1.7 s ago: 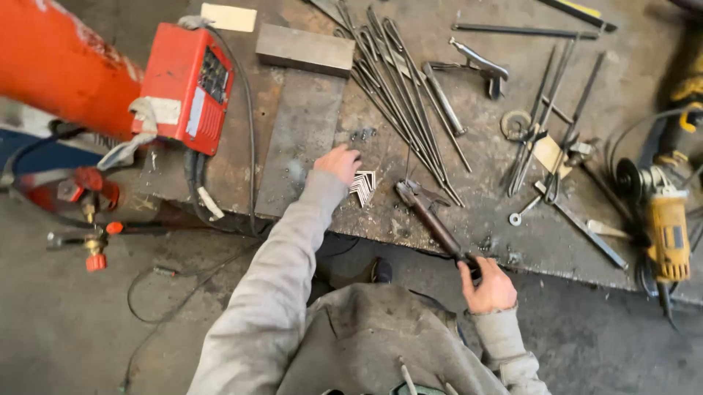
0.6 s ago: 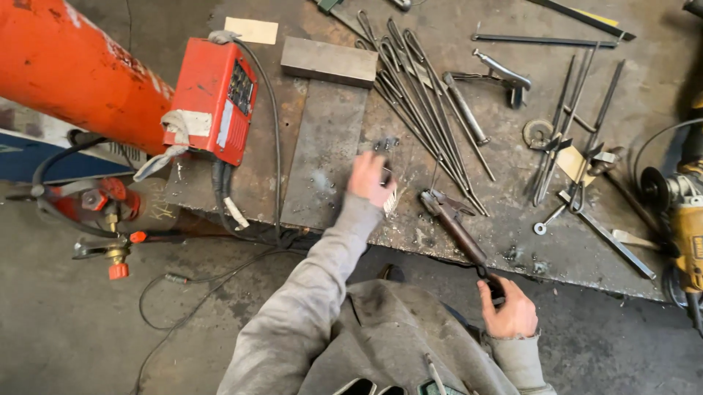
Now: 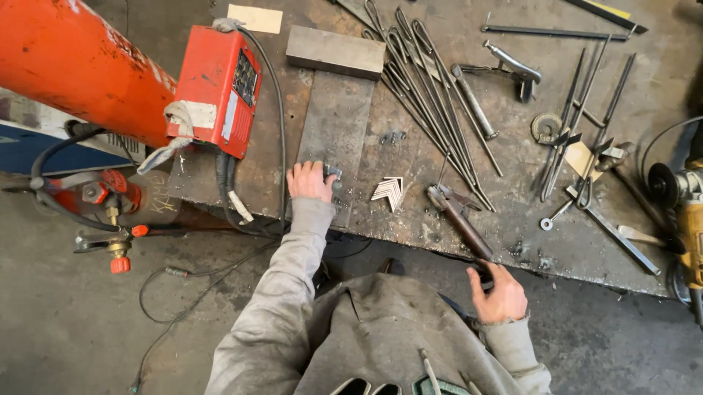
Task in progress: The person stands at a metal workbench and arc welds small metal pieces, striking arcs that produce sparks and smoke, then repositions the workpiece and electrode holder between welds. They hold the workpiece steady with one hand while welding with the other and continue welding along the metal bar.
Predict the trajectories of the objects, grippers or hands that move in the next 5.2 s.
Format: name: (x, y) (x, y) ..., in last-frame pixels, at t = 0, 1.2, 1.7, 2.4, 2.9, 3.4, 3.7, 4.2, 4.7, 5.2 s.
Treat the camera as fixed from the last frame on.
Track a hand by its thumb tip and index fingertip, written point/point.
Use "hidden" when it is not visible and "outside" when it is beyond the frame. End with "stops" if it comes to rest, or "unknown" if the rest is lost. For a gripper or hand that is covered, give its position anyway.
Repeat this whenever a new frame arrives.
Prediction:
welding electrode holder: (459, 221) (459, 221) (451, 214) (456, 232) (470, 258) (468, 263) (466, 262) (466, 260) (468, 262) (475, 266)
thin steel rod with looped end: hidden (395, 114) (311, 108) (325, 153) (333, 149) (334, 148) (333, 146) (340, 141) stops
left hand: (335, 179)/(321, 171) (366, 50)/(373, 48) (238, 120)/(236, 122) (320, 223)/(317, 228) (324, 224)/(312, 227) (323, 228)/(313, 233) (323, 229)/(313, 232) (317, 225)/(313, 222) (315, 229)/(310, 221) (323, 223)/(312, 224)
right hand: (470, 270)/(481, 261) (479, 332)/(492, 326) (457, 248)/(475, 239) (460, 259)/(472, 244) (471, 282)/(485, 266) (467, 285)/(481, 270) (465, 281)/(483, 268) (465, 279)/(479, 265) (466, 280)/(480, 266) (470, 284)/(486, 271)

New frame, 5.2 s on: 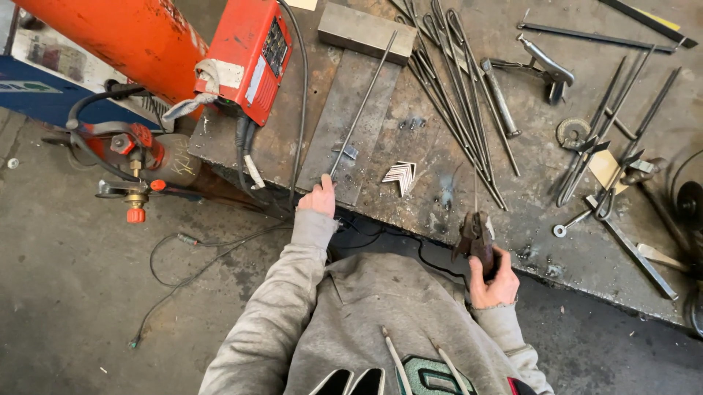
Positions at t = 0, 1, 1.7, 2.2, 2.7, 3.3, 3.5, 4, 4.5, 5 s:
welding electrode holder: (481, 242) (479, 243) (466, 222) (460, 216) (444, 186) (440, 185) (442, 184) (449, 168) (485, 155) (449, 172)
right hand: (473, 258)/(491, 248) (471, 258)/(488, 249) (459, 235)/(475, 225) (455, 228)/(471, 218) (445, 197)/(459, 187) (438, 197)/(456, 183) (439, 195)/(454, 181) (448, 178)/(460, 170) (467, 172)/(468, 185) (459, 188)/(471, 168)

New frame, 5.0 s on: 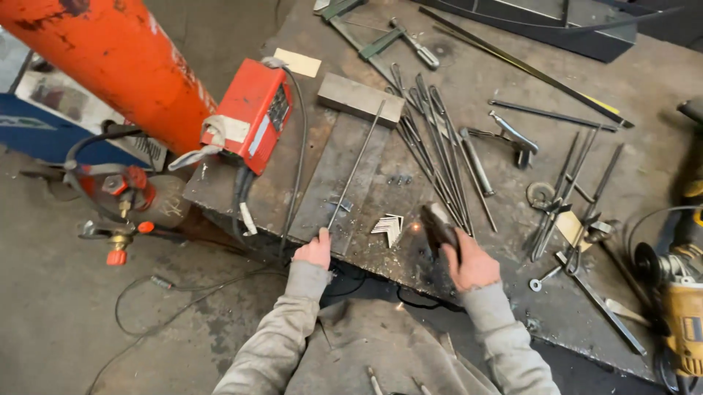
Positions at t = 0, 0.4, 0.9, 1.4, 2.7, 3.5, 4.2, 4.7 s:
welding electrode holder: (440, 230) (429, 229) (424, 231) (429, 229) (446, 262) (430, 270) (406, 265) (390, 260)
thin steel rod with looped end: (355, 167) (358, 168) (358, 166) (358, 167) (359, 162) (365, 159) stops
right hand: (450, 246)/(461, 228) (434, 245)/(444, 228) (429, 245)/(438, 231) (435, 242)/(444, 234) (449, 278)/(453, 267) (428, 284)/(437, 272) (405, 280)/(413, 266) (391, 276)/(397, 260)

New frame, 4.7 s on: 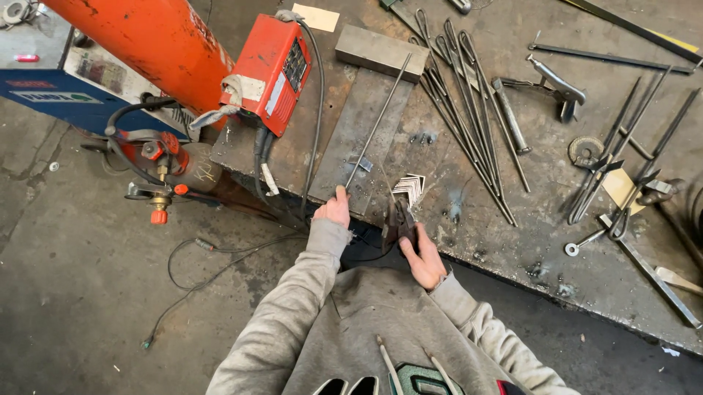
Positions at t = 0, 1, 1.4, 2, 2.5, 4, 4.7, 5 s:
welding electrode holder: (402, 225) (395, 225) (408, 231) (401, 231) (399, 232) (408, 231) (411, 236) (413, 235)
left hand: (349, 197)/(340, 197) (348, 199)/(340, 195) (348, 199)/(341, 196) (349, 199)/(342, 196) (349, 200)/(341, 196) (345, 212)/(340, 193) (350, 202)/(342, 198) (351, 202)/(342, 201)
right hand: (402, 240)/(410, 225) (396, 238)/(408, 219) (409, 227)/(399, 235) (401, 227)/(390, 237) (398, 225)/(388, 238) (411, 225)/(396, 230) (423, 221)/(402, 225) (425, 222)/(403, 225)

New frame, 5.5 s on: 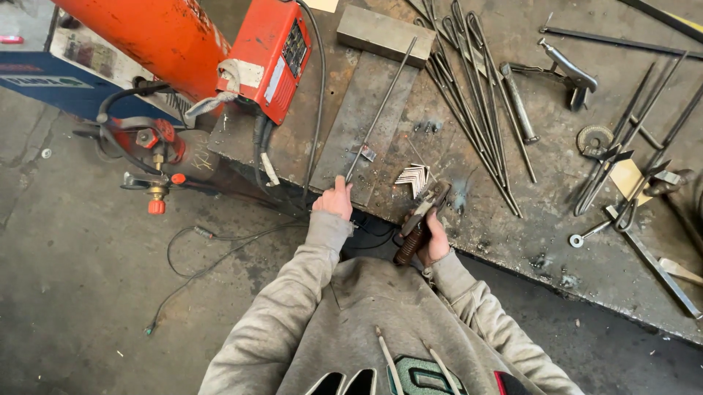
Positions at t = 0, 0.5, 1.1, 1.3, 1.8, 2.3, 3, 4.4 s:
welding electrode holder: (421, 222) (420, 223) (420, 223) (420, 223) (418, 223) (416, 223) (411, 222) (398, 221)
right hand: (436, 210)/(411, 212) (434, 211)/(410, 212) (432, 212)/(411, 214) (432, 212)/(411, 214) (427, 212)/(408, 218) (427, 212)/(406, 223) (419, 212)/(404, 221) (400, 211)/(389, 225)

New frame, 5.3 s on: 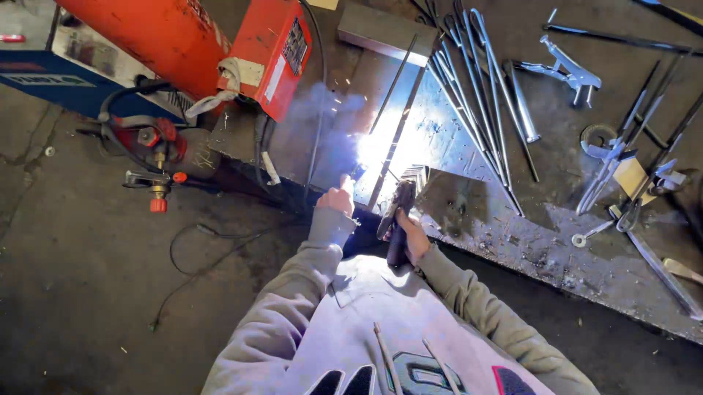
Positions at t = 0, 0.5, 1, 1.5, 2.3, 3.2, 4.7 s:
welding electrode holder: (399, 218) (404, 223) (415, 217) (409, 219) (409, 219) (444, 219) (442, 228)
thin steel rod with looped end: (382, 106) (383, 107) (384, 108) (384, 109) (385, 110) (383, 119) (389, 125)
left hand: (347, 190)/(345, 177) (350, 189)/(343, 178) (355, 184)/(346, 184) (356, 185)/(346, 184) (357, 186)/(346, 186) (363, 191)/(343, 180) (362, 199)/(369, 219)
right hand: (400, 209)/(389, 220) (406, 212)/(389, 228) (424, 205)/(406, 218) (416, 207)/(401, 223) (414, 209)/(401, 220) (459, 211)/(442, 205) (451, 221)/(433, 221)

